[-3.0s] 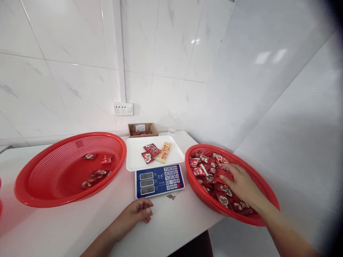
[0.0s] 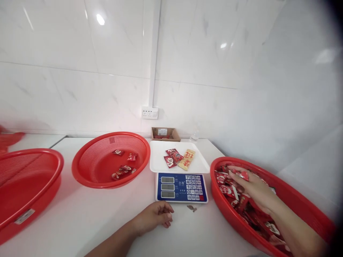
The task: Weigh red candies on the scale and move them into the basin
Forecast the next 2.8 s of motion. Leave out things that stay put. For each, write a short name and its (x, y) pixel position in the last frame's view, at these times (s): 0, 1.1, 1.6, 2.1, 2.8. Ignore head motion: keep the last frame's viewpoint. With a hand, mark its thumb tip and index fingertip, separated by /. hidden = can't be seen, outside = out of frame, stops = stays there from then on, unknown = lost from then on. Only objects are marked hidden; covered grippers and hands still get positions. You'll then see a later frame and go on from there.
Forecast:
small red and gold candy: (244, 176) (182, 163) stops
flat red packet: hidden hidden (240, 207) (253, 216) (200, 171)
right hand: (222, 171)/(221, 165) (183, 158)/(184, 149) unknown

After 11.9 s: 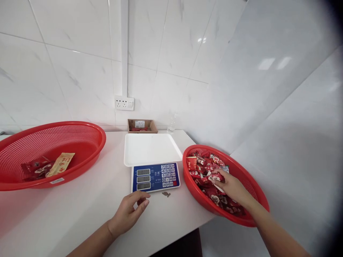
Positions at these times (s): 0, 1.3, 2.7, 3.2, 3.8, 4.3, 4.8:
pair of small red candies: hidden (227, 167) (142, 149) (148, 148) stops
right hand: (213, 178)/(212, 174) (221, 167)/(225, 155) (133, 162)/(133, 153) unknown

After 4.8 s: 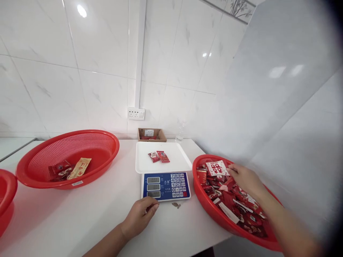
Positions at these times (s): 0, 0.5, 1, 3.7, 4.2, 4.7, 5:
white packet with red characters: (217, 168) (177, 160) (173, 164) stops
small red candy: hidden (187, 159) (174, 154) (170, 156) stops
long white and red packet: (229, 213) (229, 213) hidden hidden hidden (198, 216) (165, 227)
left hand: (157, 204)/(159, 209) (155, 206)/(159, 209) (156, 207)/(159, 209) (158, 210)/(161, 210) (158, 210)/(161, 210) (162, 213)/(163, 212) (168, 226)/(163, 234)
right hand: (228, 169)/(226, 171) (185, 157)/(185, 161) (175, 145)/(175, 148) unknown

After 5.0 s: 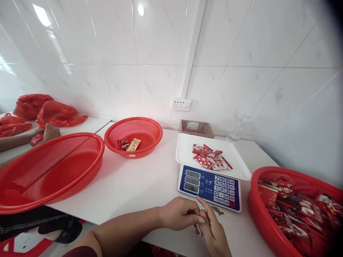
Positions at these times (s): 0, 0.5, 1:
long white and red packet: (199, 221) (191, 216) (194, 213)
left hand: (206, 222)/(198, 227) (192, 210)/(188, 212) (199, 208)/(190, 206)
right hand: (198, 212)/(195, 197) (192, 216)/(190, 226) (195, 219)/(190, 224)

